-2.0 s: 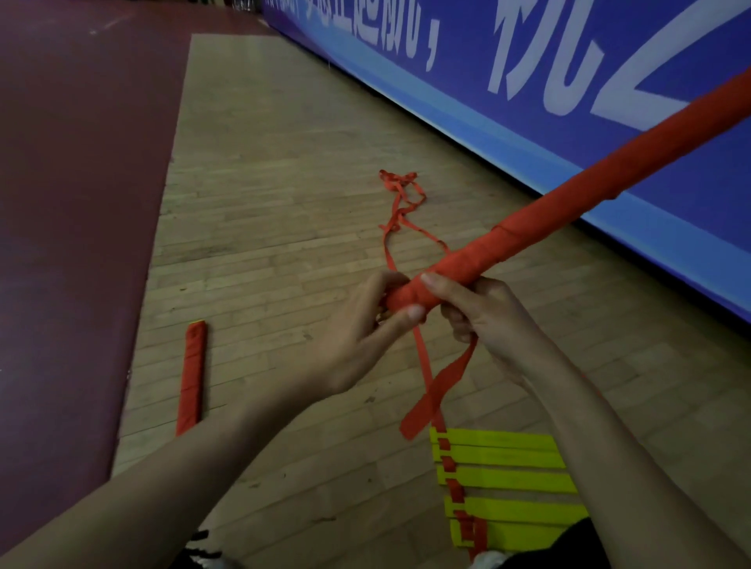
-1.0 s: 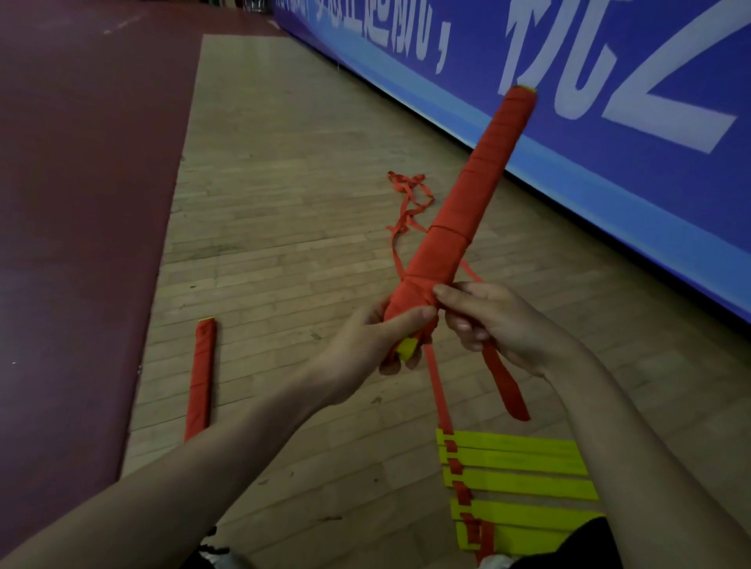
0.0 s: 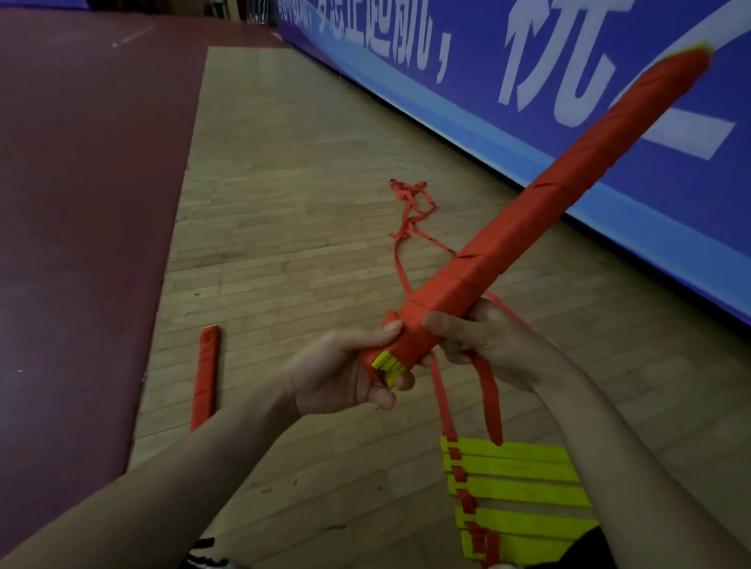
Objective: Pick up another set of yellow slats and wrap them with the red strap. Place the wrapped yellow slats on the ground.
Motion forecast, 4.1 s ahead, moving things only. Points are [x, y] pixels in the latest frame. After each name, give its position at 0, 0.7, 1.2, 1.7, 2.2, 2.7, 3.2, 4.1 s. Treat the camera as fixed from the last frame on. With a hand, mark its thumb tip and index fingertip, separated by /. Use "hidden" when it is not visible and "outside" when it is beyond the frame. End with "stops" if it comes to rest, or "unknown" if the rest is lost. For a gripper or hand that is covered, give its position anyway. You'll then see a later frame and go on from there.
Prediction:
yellow slat bundle wrapped in red strap: [537, 214] [499, 210] [559, 286] [507, 238] [456, 284] [455, 277] [428, 322] [275, 340]
left hand: [408, 335]/[433, 344] [428, 344]/[425, 320] [398, 344]/[407, 305] [419, 357]/[420, 334] [409, 349]/[412, 346] [391, 333]/[397, 340] [362, 307]/[367, 337] [270, 329]/[271, 332]
right hand: [418, 318]/[431, 336] [431, 273]/[455, 322] [424, 291]/[429, 317] [405, 307]/[413, 322] [414, 318]/[444, 308] [425, 317]/[408, 301] [386, 344]/[384, 309] [289, 281]/[295, 279]

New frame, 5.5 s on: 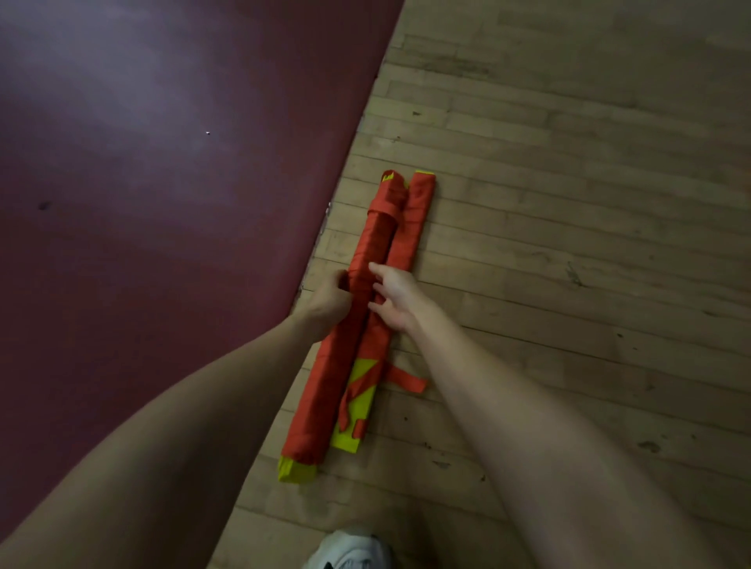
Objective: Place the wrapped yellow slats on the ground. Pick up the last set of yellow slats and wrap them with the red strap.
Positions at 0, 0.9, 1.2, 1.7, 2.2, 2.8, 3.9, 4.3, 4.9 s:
yellow slat bundle wrapped in red strap: [354, 310] [374, 295] stops
yellow slats with long red straps: outside outside outside outside outside [670, 509] [666, 520] [650, 495] [671, 506]
left hand: [352, 300]/[365, 286] [611, 337]/[614, 330] outside outside outside/[748, 554] [556, 521]/[572, 469] [538, 464]/[553, 447] outside/[569, 560] outside
right hand: [365, 269]/[363, 269] [661, 319]/[644, 326] outside outside outside [631, 532]/[633, 484] outside outside/[682, 560] outside/[669, 542]

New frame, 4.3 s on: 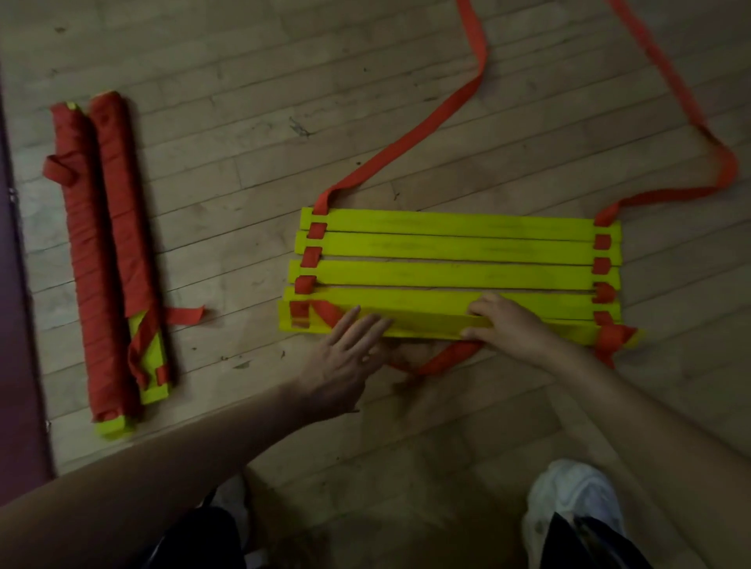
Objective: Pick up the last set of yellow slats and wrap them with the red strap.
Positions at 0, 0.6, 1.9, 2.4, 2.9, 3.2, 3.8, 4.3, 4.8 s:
yellow slats with long red straps: [455, 279] [459, 279] [462, 289] [415, 324] [401, 327] [398, 332] [395, 337] [361, 286] [347, 272]
left hand: [347, 395]/[365, 369] [398, 368]/[402, 362] [404, 304]/[405, 312] [373, 318]/[375, 308] [376, 286]/[386, 292] [375, 302]/[374, 294] [372, 278]/[375, 295] [300, 233]/[319, 243] [286, 233]/[303, 244]
right hand: [461, 333]/[465, 314] [454, 346]/[450, 308] [440, 329]/[439, 308] [418, 327]/[423, 308] [400, 341]/[404, 339] [405, 327]/[412, 317] [406, 335]/[403, 336] [491, 312]/[513, 296] [516, 297]/[539, 325]

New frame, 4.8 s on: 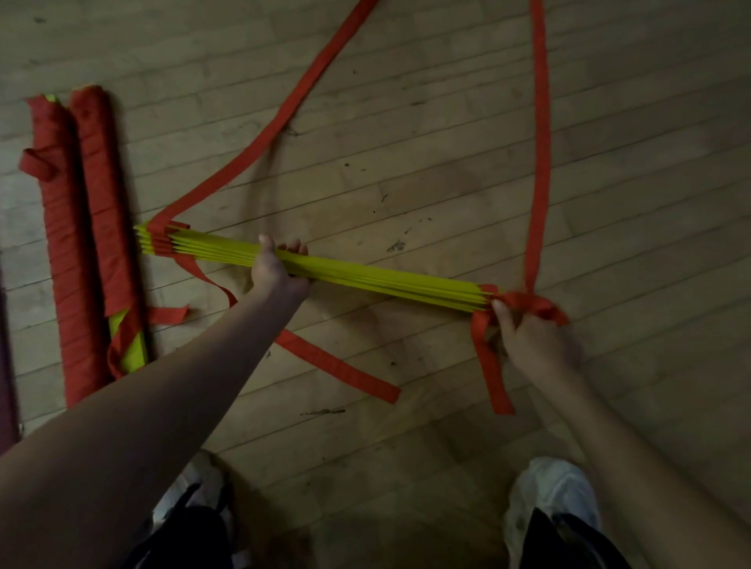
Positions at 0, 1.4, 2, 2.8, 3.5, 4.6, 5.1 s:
yellow slats with long red straps: [334, 272] [381, 340] [373, 341] [376, 347] [336, 279] hidden hidden
left hand: [272, 233]/[290, 244] [375, 242]/[401, 295] [387, 244]/[397, 295] [405, 253]/[418, 308] [467, 99]/[443, 160] unknown
right hand: [499, 298]/[521, 326] [373, 228]/[372, 228] [417, 185]/[422, 188] [406, 193]/[410, 175] [484, 55]/[407, 40] unknown

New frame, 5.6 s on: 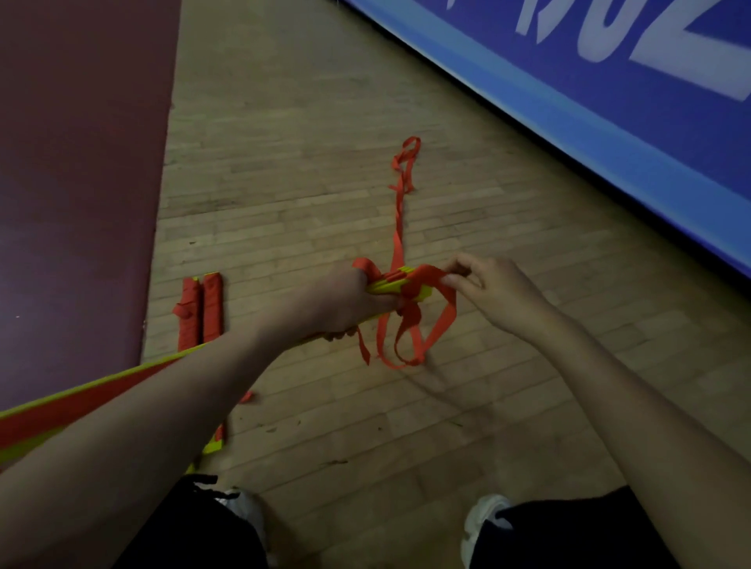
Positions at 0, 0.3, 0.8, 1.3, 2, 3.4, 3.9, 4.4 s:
yellow slats with long red straps: [188, 357] [208, 339] [210, 353] [282, 350] [295, 355] [309, 353] [318, 346] [351, 333]
left hand: [402, 297]/[377, 292] [397, 295]/[373, 290] [403, 284]/[371, 277] [423, 305]/[394, 306] [417, 320]/[399, 324] [394, 276]/[389, 301] [401, 242]/[406, 325] [417, 279]/[414, 285]
right hand: [441, 279]/[436, 278] [454, 253]/[445, 268] [398, 309]/[410, 314] [454, 268]/[438, 279] [419, 313]/[425, 323] [415, 307]/[401, 240] [416, 276]/[419, 248] [418, 243]/[439, 235]

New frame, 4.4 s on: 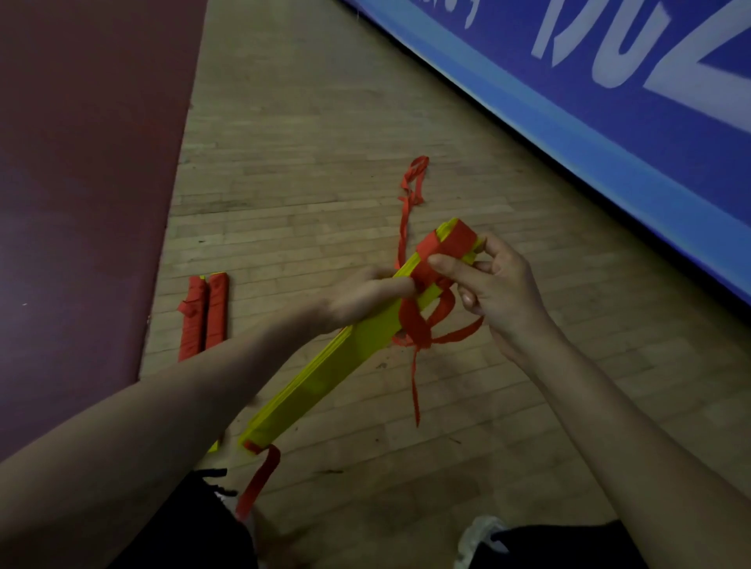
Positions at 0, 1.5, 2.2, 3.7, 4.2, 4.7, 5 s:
yellow slats with long red straps: [358, 343] [331, 346] [319, 352] [312, 351] [321, 360] [345, 343] [392, 280]
left hand: [427, 293]/[422, 298] [435, 287]/[424, 278] [429, 263]/[420, 286] [415, 254]/[405, 298] [424, 265]/[408, 314] [431, 328]/[425, 309] [407, 291]/[400, 268]
right hand: [430, 258]/[451, 251] [431, 271]/[414, 300] [407, 292]/[395, 306] [412, 295]/[406, 293] [413, 305]/[416, 255] [431, 263]/[445, 244] [445, 240]/[455, 231]

